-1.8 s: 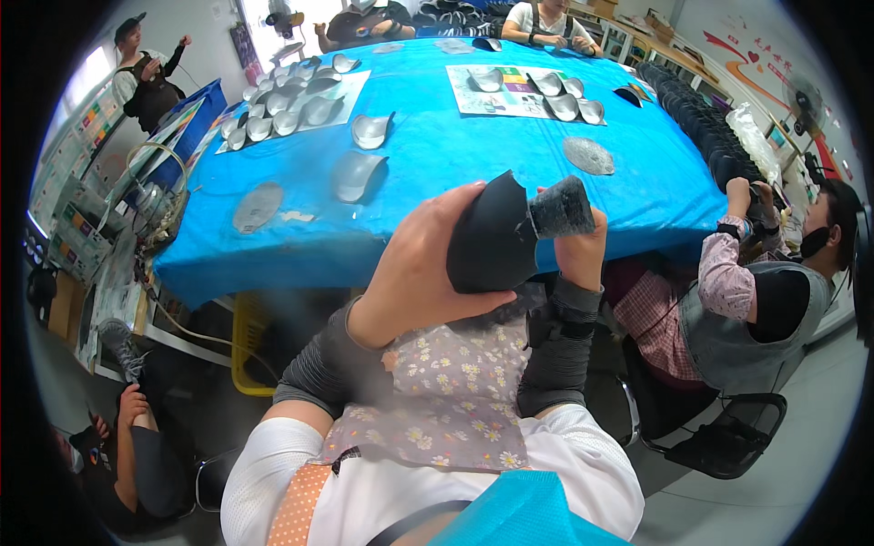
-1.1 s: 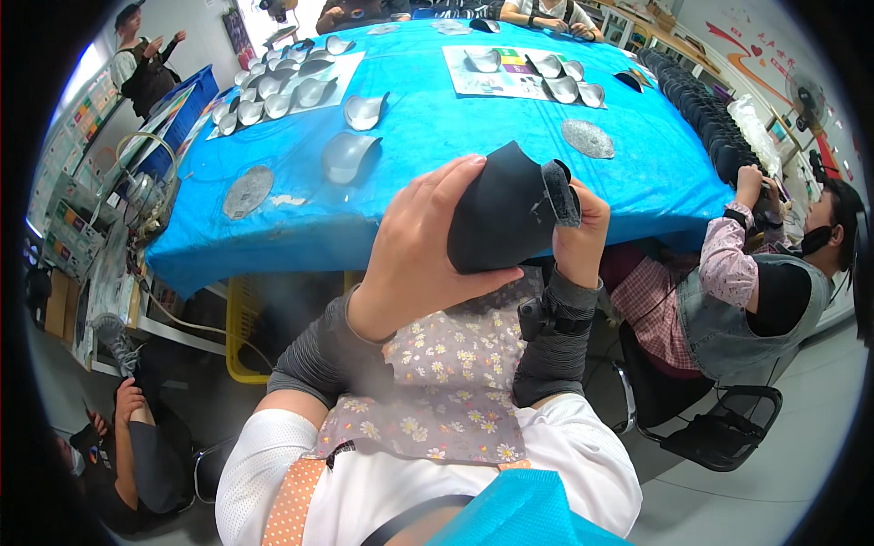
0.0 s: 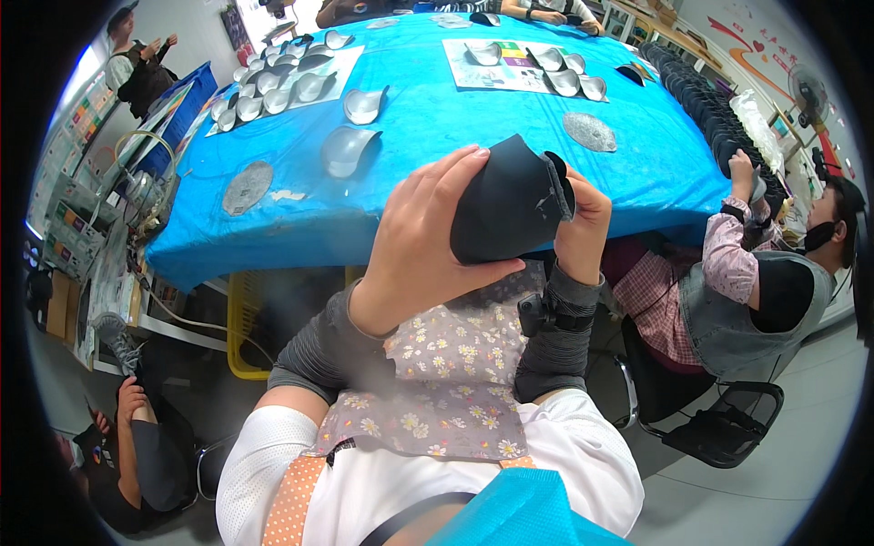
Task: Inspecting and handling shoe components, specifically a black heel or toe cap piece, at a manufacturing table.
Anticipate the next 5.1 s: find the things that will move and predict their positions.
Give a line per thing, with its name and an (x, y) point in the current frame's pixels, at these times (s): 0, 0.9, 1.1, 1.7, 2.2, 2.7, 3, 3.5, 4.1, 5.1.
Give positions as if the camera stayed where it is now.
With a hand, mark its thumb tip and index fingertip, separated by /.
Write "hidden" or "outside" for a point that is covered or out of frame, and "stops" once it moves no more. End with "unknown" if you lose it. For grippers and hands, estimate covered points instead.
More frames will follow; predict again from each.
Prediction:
black shoe heel piece with grey lining: (508, 202) (508, 200) (507, 200) (505, 198) (504, 197) (500, 196) (493, 187) (501, 193) (501, 193) (450, 162)
right hand: (534, 193)/(537, 178) (537, 186)/(538, 172) (537, 186)/(539, 172) (534, 184)/(536, 169) (529, 188)/(531, 172) (527, 185)/(532, 172) (536, 177)/(542, 166) (539, 174)/(544, 162) (536, 175)/(536, 164) (475, 171)/(476, 167)

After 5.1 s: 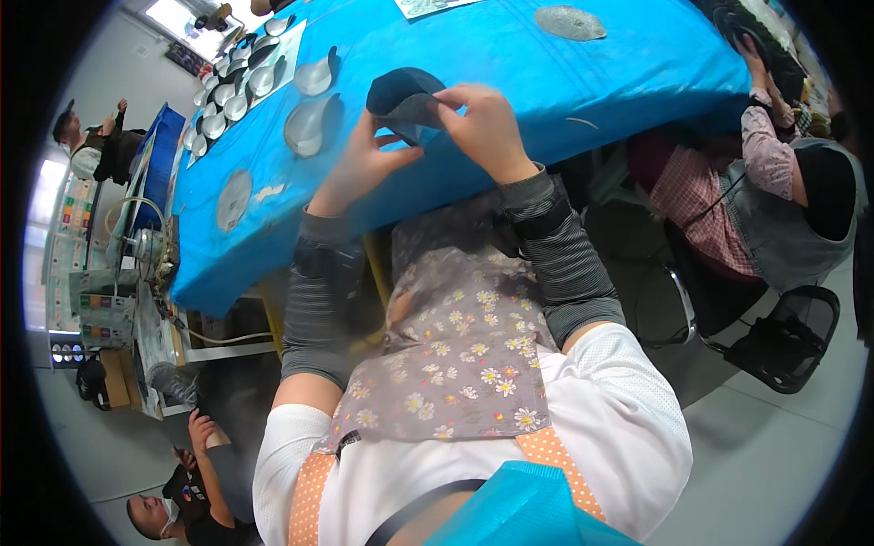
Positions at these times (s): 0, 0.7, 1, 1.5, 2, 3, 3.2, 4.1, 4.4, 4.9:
black shoe heel piece with grey lining: (406, 101) (398, 113) (393, 119) (392, 122) (426, 97) (441, 85) (457, 80) (500, 62) (481, 67) (471, 69)
left hand: (419, 147)/(405, 93) (367, 91)/(379, 97) (366, 97)/(378, 104) (365, 104)/(374, 98) (352, 85)/(346, 71) (409, 121)/(396, 85) (419, 126)/(386, 76) (440, 132)/(428, 129) (436, 132)/(421, 133) (422, 127)/(405, 134)
right hand: (437, 102)/(437, 97) (432, 111)/(434, 106) (428, 118)/(431, 113) (416, 136)/(419, 134) (445, 108)/(446, 106) (474, 78)/(470, 89) (491, 71)/(484, 78) (531, 82)/(507, 65) (532, 84)/(502, 66) (528, 82)/(487, 69)

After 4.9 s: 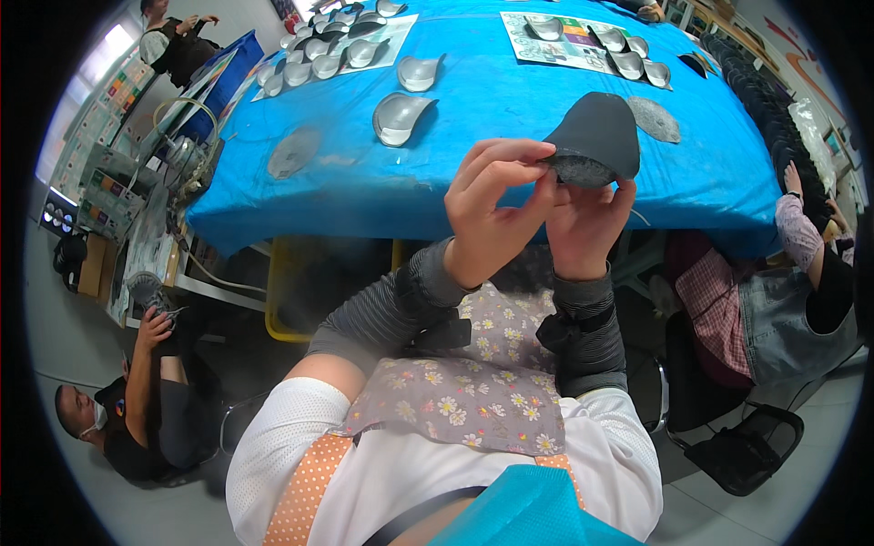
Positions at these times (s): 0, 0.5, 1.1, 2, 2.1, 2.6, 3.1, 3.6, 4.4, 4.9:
black shoe heel piece with grey lining: (595, 139) (604, 145) (542, 138) (527, 203) (527, 203) (511, 205) (509, 205) (519, 214) (510, 230) (514, 244)
left hand: (543, 169)/(536, 169) (536, 168)/(527, 171) (491, 150)/(504, 115) (474, 179)/(473, 177) (472, 179)/(472, 177) (481, 177)/(475, 170) (487, 177)/(479, 168) (500, 191)/(493, 181) (465, 194)/(472, 182) (478, 206)/(489, 187)
right hand: (626, 167)/(600, 143) (629, 171)/(604, 144) (571, 167)/(559, 150) (568, 188)/(567, 183) (568, 187)/(569, 184) (559, 179)/(571, 173) (553, 215)/(562, 211) (536, 204)/(555, 177) (552, 209)/(545, 206) (546, 210)/(538, 194)

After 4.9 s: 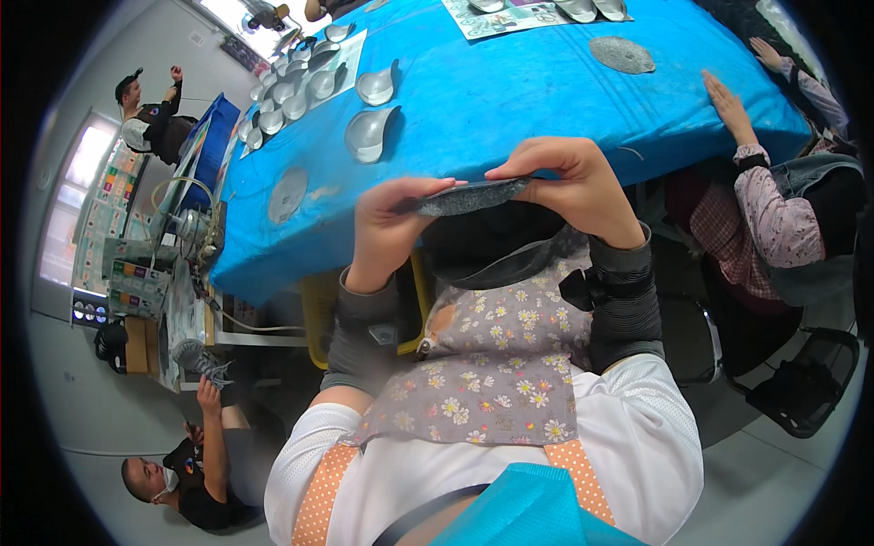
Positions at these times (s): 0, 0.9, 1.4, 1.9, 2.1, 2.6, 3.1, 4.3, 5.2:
black shoe heel piece with grey lining: (488, 229) (505, 246) (437, 139) (466, 197) (478, 215) (482, 229) (486, 237) (488, 237) (490, 228)
left hand: (444, 202)/(447, 181) (476, 210)/(481, 196) (438, 162)/(443, 146) (429, 177)/(407, 144) (439, 188)/(430, 169) (424, 194)/(423, 176) (432, 203)/(433, 182) (465, 196)/(462, 172) (396, 194)/(416, 220)
right hand: (510, 185)/(496, 173) (514, 209)/(506, 194) (557, 107)/(520, 89) (489, 180)/(485, 158) (488, 189)/(488, 135) (517, 175)/(508, 163) (514, 171)/(501, 157) (491, 184)/(487, 172) (529, 154)/(537, 204)

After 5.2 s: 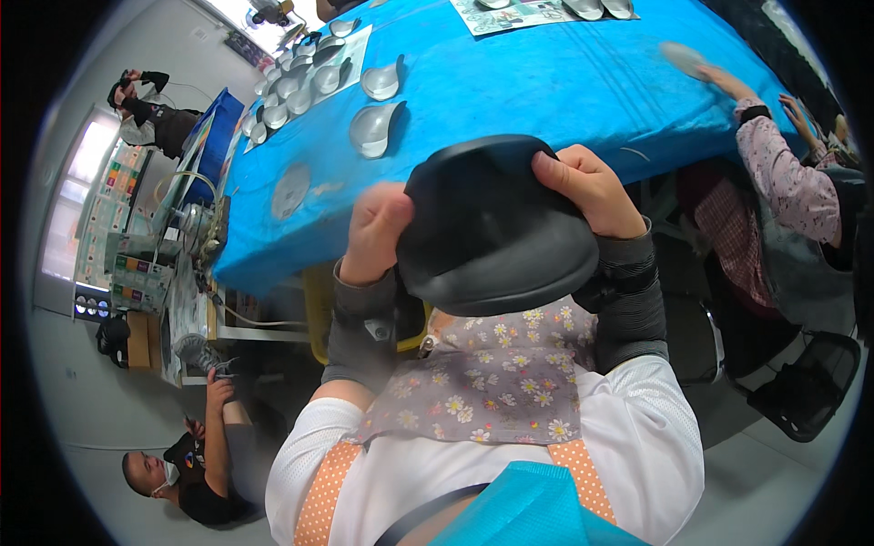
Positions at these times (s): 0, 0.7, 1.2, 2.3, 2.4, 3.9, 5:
black shoe heel piece with grey lining: (494, 225) (506, 237) (510, 226) (492, 215) (493, 213) (454, 119) (478, 224)
left hand: (399, 190)/(419, 217) (440, 197)/(445, 177) (499, 217)/(468, 173) (416, 172)/(443, 163) (415, 170)/(445, 163) (469, 160)/(475, 195) (439, 199)/(442, 225)
right hand: (535, 150)/(542, 201) (537, 197)/(580, 200) (530, 208)/(577, 203) (527, 205)/(549, 191) (527, 203)/(551, 190) (496, 136)/(498, 175) (461, 187)/(480, 176)

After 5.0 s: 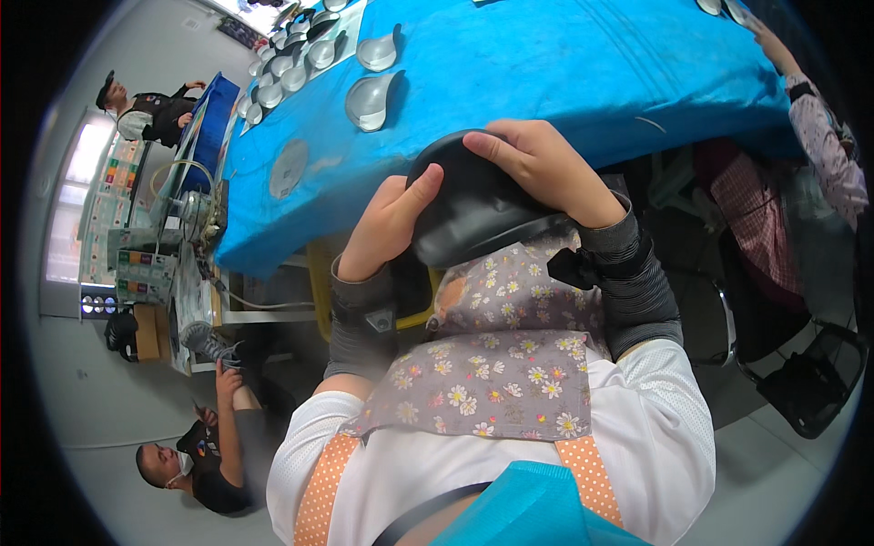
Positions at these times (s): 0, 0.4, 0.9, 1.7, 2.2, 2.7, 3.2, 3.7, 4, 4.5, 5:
black shoe heel piece with grey lining: (483, 199) (484, 201) (492, 179) (420, 201) (364, 288) (365, 270) hidden hidden hidden hidden hidden
left hand: (439, 173)/(444, 201) (468, 178)/(466, 163) (408, 159)/(440, 208) (422, 217)/(437, 239) (377, 299)/(389, 305) (336, 282)/(341, 276) (376, 306)/(381, 304) (457, 327)/(455, 331) (445, 312)/(441, 313) (373, 136)/(333, 128) (390, 100)/(330, 91)
right hand: (463, 161)/(484, 147) (471, 155)/(499, 152) (530, 132)/(530, 150) (670, 85)/(657, 109) (749, 74)/(737, 77) (801, 205)/(786, 198) (796, 198)/(784, 196) (795, 202)/(784, 199) (777, 191)/(763, 196) (754, 180)/(741, 188) (635, 156)/(629, 168)

